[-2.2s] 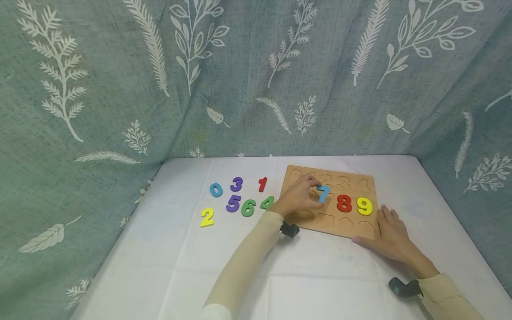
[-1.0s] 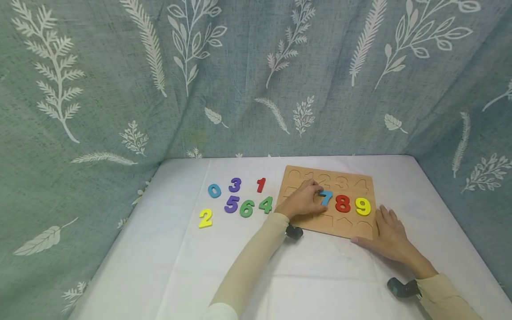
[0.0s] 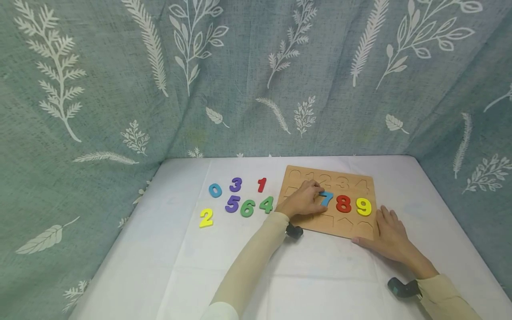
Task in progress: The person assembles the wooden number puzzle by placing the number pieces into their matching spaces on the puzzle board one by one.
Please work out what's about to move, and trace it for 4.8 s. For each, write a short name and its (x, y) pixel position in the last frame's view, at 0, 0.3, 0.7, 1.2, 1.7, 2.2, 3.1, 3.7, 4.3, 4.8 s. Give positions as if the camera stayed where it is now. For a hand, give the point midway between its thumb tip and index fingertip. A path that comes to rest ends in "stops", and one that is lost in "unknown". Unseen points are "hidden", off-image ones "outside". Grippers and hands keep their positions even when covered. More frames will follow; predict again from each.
left hand: (315, 199) (316, 199) (310, 194) (279, 188) (242, 191) (206, 199) (197, 216) (200, 217) (202, 217) (207, 212)

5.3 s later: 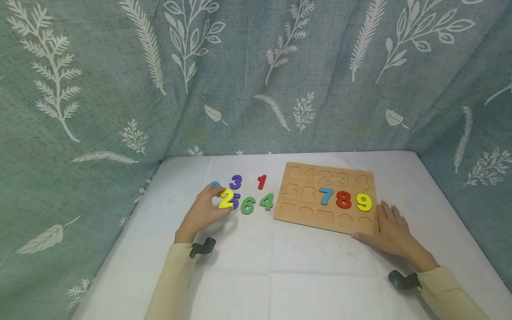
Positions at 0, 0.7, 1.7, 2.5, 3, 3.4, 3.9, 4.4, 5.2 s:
yellow number 2 piece: (226, 199) (252, 183) (292, 169) (310, 169) (317, 171) (321, 174) (325, 175) stops
left hand: (221, 200) (247, 184) (285, 170) (303, 170) (310, 172) (314, 174) (317, 176) stops

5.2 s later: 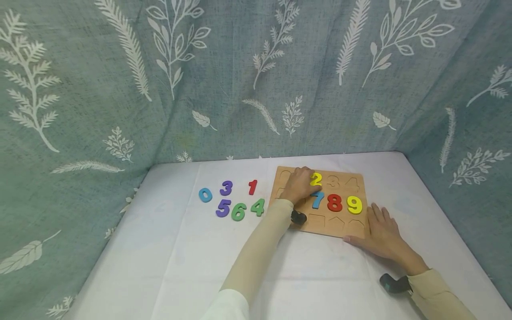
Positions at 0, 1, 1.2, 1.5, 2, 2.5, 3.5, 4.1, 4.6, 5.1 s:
green number 6 piece: (238, 212) (238, 212) (238, 212) (238, 212) (238, 212) (238, 212) (240, 210) (239, 210) (244, 205) (253, 198)
left hand: (308, 180) (271, 170) (262, 174) (248, 184) (229, 200) (228, 209) (231, 208) (233, 210) (238, 206) (248, 199)

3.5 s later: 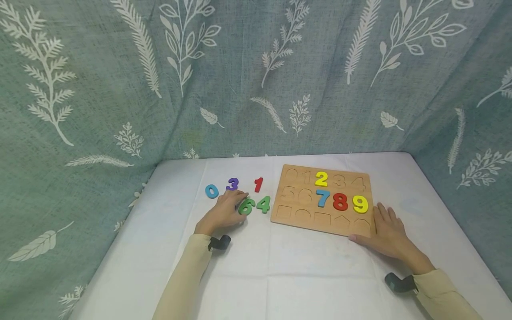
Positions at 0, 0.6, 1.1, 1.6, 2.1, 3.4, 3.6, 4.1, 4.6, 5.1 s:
green number 6 piece: (246, 207) (245, 206) (250, 201) (260, 195) (273, 188) (303, 190) (305, 192) stops
left hand: (237, 205) (239, 207) (244, 203) (254, 196) (267, 190) (295, 191) (296, 191) (297, 194) stops

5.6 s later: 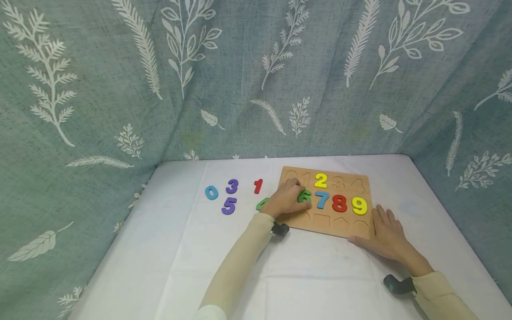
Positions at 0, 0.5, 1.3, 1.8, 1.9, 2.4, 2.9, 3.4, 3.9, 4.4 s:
blue number 0 piece: (211, 192) (211, 192) (211, 192) (211, 192) (211, 192) (211, 192) (212, 192) (213, 192) (219, 188) (231, 183)
left hand: (298, 198) (281, 184) (214, 174) (199, 181) (197, 182) (197, 187) (201, 190) (203, 192) (210, 189) (223, 184)

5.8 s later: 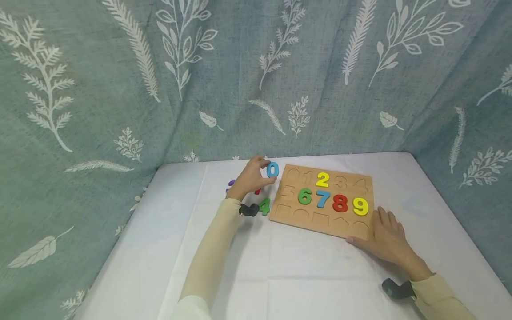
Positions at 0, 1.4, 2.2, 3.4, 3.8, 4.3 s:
blue number 0 piece: (272, 170) (289, 175) stops
left hand: (264, 170) (281, 178) (279, 181) (279, 168) (259, 166) (239, 180)

